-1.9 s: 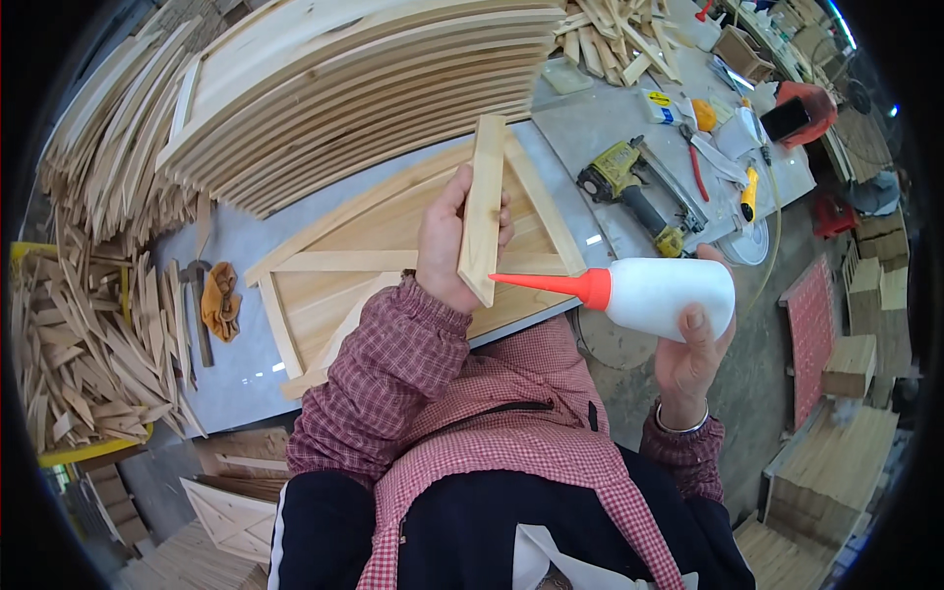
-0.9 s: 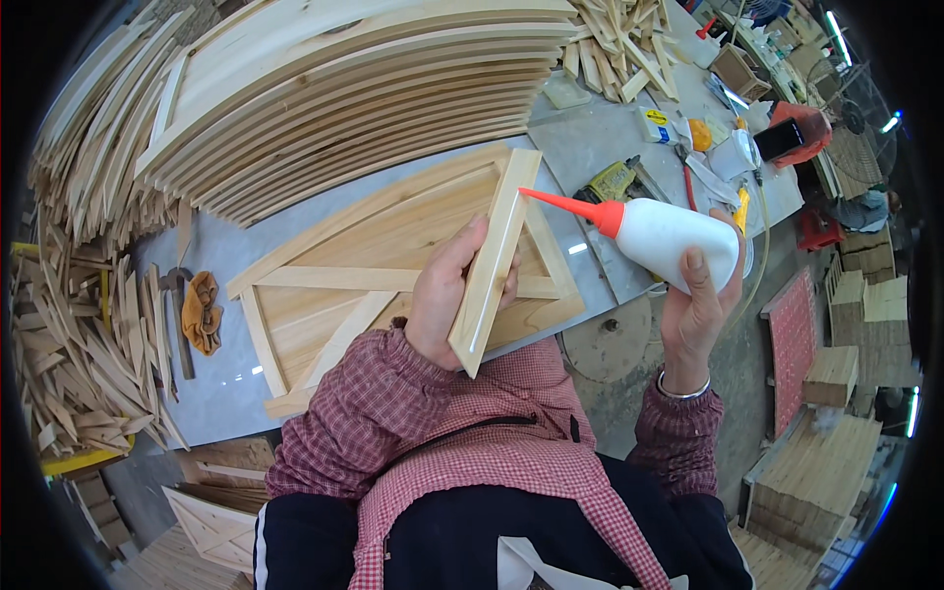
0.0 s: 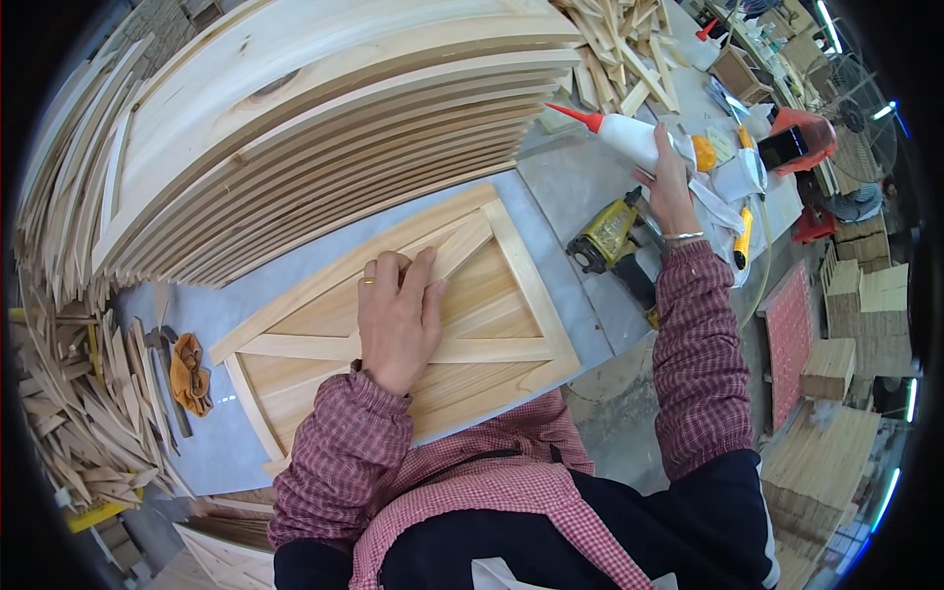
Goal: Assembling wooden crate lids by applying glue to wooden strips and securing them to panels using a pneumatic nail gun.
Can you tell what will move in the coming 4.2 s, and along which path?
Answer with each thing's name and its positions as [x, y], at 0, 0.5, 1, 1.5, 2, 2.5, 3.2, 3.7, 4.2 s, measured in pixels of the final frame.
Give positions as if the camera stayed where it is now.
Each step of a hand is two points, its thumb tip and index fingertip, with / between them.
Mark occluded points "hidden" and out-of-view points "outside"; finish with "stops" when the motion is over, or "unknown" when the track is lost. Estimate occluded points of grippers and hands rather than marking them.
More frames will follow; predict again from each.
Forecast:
white glue bottle with red nozzle: [631, 139] [607, 147] stops
yellow-green pneumatic nail gun: [617, 248] [617, 248] [617, 248] [617, 248] [617, 248] [621, 236] [611, 369] [584, 359] [533, 351]
framed wooden panel with X brace: [401, 336] [401, 336] [404, 334] [383, 343] [383, 338] stops
short mitred wooden strip: [450, 255] [454, 248] [460, 244] [435, 270] stops
left hand: [439, 287]/[432, 255] [442, 273]/[437, 247] [450, 272]/[443, 248] [373, 374]/[348, 332] [384, 364]/[368, 327] [377, 361]/[371, 328] [377, 361]/[371, 326] [379, 359]/[369, 324] [274, 341]/[251, 310]
right hand: [657, 127]/[648, 136] [607, 190]/[612, 172] [517, 279]/[515, 258] [525, 289]/[517, 269] [586, 335]/[581, 311] [637, 277]/[647, 226] [601, 392]/[612, 366] [583, 394]/[590, 362] [541, 390]/[547, 354]

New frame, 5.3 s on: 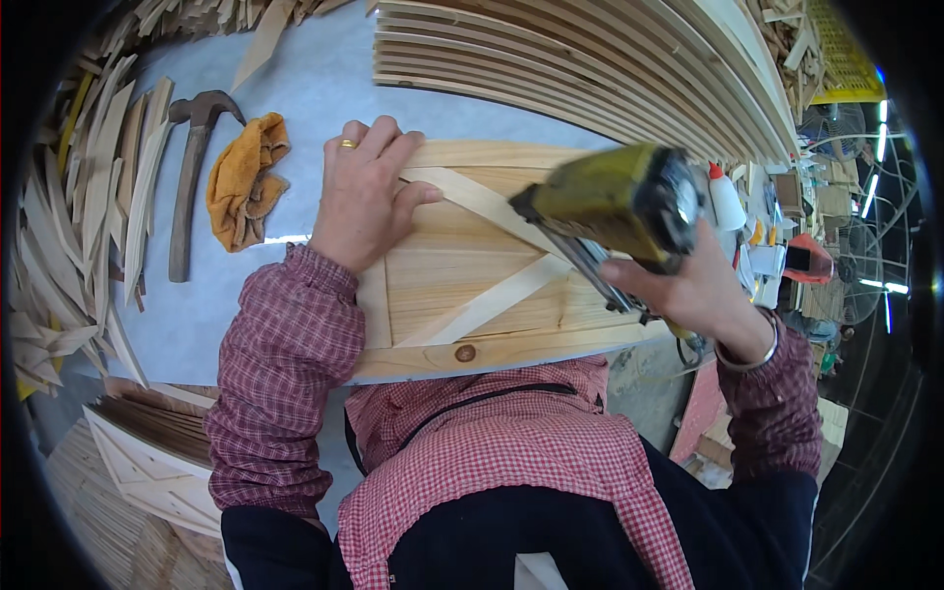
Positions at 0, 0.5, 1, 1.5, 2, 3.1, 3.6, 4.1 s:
yellow-green pneumatic nail gun: [617, 221] [540, 161] [708, 257] [740, 293] [736, 255] [667, 251] [631, 281] [605, 321]
left hand: [426, 192]/[420, 138] [432, 192]/[424, 140] [434, 187]/[432, 136] [561, 275]/[571, 236] [554, 264]/[565, 230] [561, 267]/[571, 227] [501, 300]/[489, 258] [407, 364]/[392, 323]
right hand: [605, 269]/[607, 236] [537, 216]/[547, 192] [692, 285]/[677, 268] [729, 299]/[714, 286] [717, 269]/[712, 270] [654, 288]/[652, 273] [618, 319]/[616, 297] [593, 366]/[590, 324]

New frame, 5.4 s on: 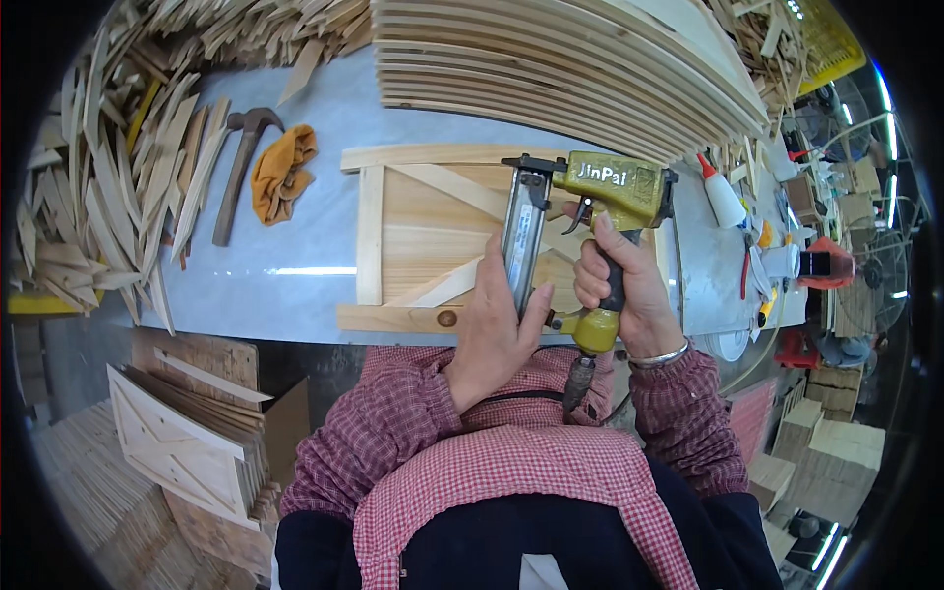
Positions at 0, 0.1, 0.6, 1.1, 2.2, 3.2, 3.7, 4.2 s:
yellow-green pneumatic nail gun: [602, 206] [605, 210] [617, 211] [660, 216] [700, 250] [704, 258] stops
framed wooden panel with X brace: [494, 236] [494, 236] [494, 236] [494, 236] [459, 285] [189, 444] [167, 430] [162, 427]
short mitred wooden strip: hidden hidden hidden hidden [570, 205] [146, 467] hidden hidden
plain framed wooden panel: hidden hidden hidden hidden outside outside [544, 199] [504, 241]
left hand: [554, 293]/[498, 232] [553, 296]/[498, 239] [549, 320]/[502, 262] [571, 279]/[562, 219] [331, 272]/[305, 243] [207, 507]/[217, 518] [171, 423]/[163, 425] [190, 391]/[180, 390]
right hand: [603, 211]/[567, 211] [607, 215]/[570, 215] [623, 219]/[582, 217] [659, 234]/[624, 229] [695, 271]/[720, 252] [692, 57]/[677, 28] [682, 310]/[663, 280] [589, 336]/[566, 308]

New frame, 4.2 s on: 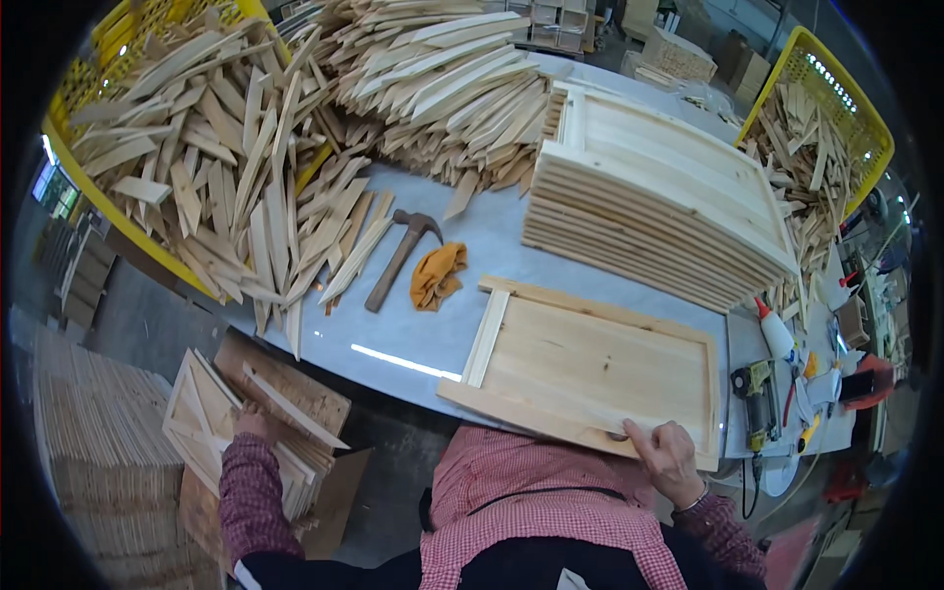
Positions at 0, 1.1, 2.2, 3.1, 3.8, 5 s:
white glue bottle with red nozzle: [776, 333] [776, 333] [794, 334] [814, 473] [817, 467] [864, 411]
long pointed wooden strip: hidden [456, 37] [517, 87] [799, 364] [798, 350] [799, 364]
left hand: [271, 413]/[259, 408] [416, 75]/[409, 61] [472, 128]/[520, 137] [783, 359]/[785, 362] [792, 342]/[801, 341] [773, 363]/[781, 362]
right hand: [645, 450]/[631, 425] [770, 386]/[776, 379] [801, 341]/[813, 330] [816, 481]/[819, 471] [818, 489]/[827, 464] [860, 422]/[873, 423]

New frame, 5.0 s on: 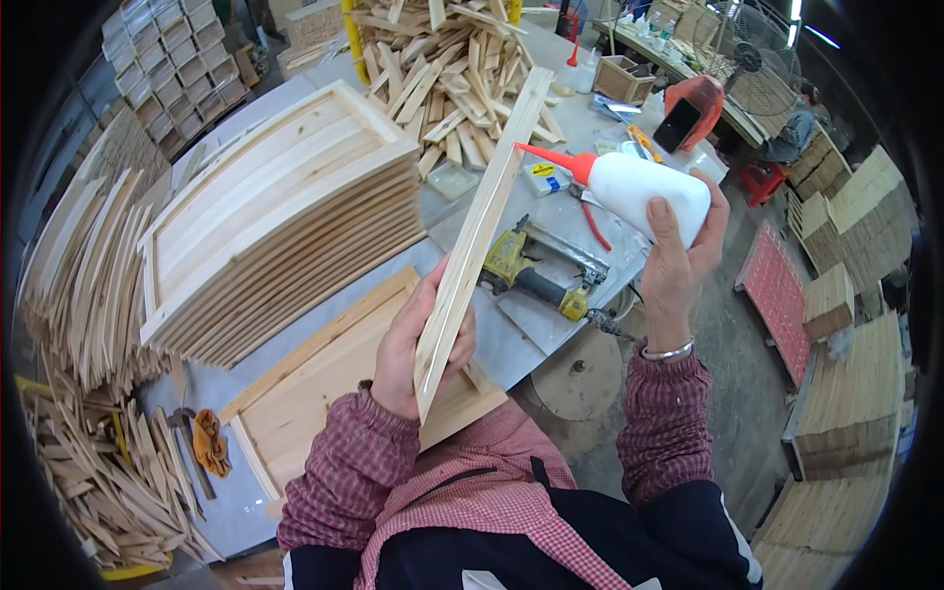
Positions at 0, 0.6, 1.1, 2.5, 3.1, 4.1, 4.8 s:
white glue bottle with red nozzle: [639, 192] [671, 140] [548, 238] [500, 298] [503, 290] [500, 290] [510, 287]
long pointed wooden strip: [479, 236] [483, 254] [320, 304] [352, 390] stops
left hand: [423, 284]/[458, 255] [407, 325]/[442, 297] [300, 443]/[289, 412] [321, 454]/[309, 432] [329, 451]/[312, 429] [320, 459]/[303, 435] [198, 477]/[188, 474]
right hand: [658, 198]/[694, 172] [689, 144]/[714, 139] [587, 224]/[564, 216] [520, 277]/[494, 273] [521, 271]/[498, 268] [515, 271]/[492, 268] [526, 265]/[506, 265]

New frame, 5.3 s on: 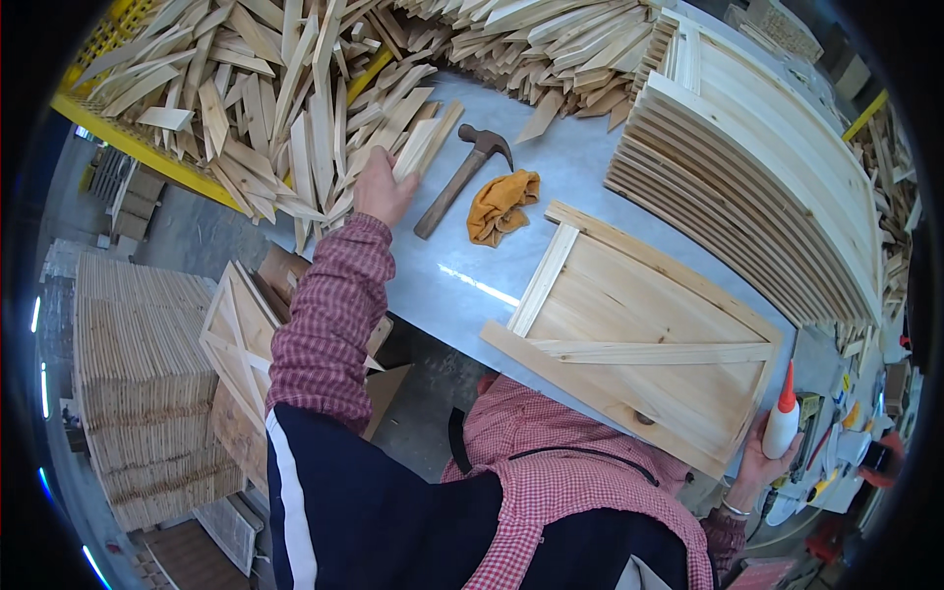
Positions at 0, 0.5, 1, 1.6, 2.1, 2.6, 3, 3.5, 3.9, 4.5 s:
white glue bottle with red nozzle: [780, 426] [767, 419] [792, 430] [748, 434] [759, 414] [791, 354] [803, 392] [786, 419] [782, 424] [785, 450]
short grainy wooden strip: [411, 152] [558, 250] [612, 302] [628, 312] [637, 337] [649, 360] [680, 334] [640, 290] [639, 289] [647, 302]
left hand: [415, 170]/[395, 166] [538, 190]/[586, 209] [601, 238]/[635, 250] [617, 252]/[644, 276] [634, 275]/[658, 305] [646, 298]/[675, 323] [666, 341]/[687, 324] [640, 311]/[665, 298] [633, 309]/[656, 300] [627, 314]/[659, 309]
right hand: [800, 434]/[791, 410] [800, 452]/[812, 401] [803, 473]/[854, 410] [771, 466]/[809, 393] [772, 447]/[822, 389] [812, 372]/[844, 344] [826, 403]/[820, 382] [807, 432]/[801, 411] [805, 435]/[799, 414] [810, 470]/[804, 446]

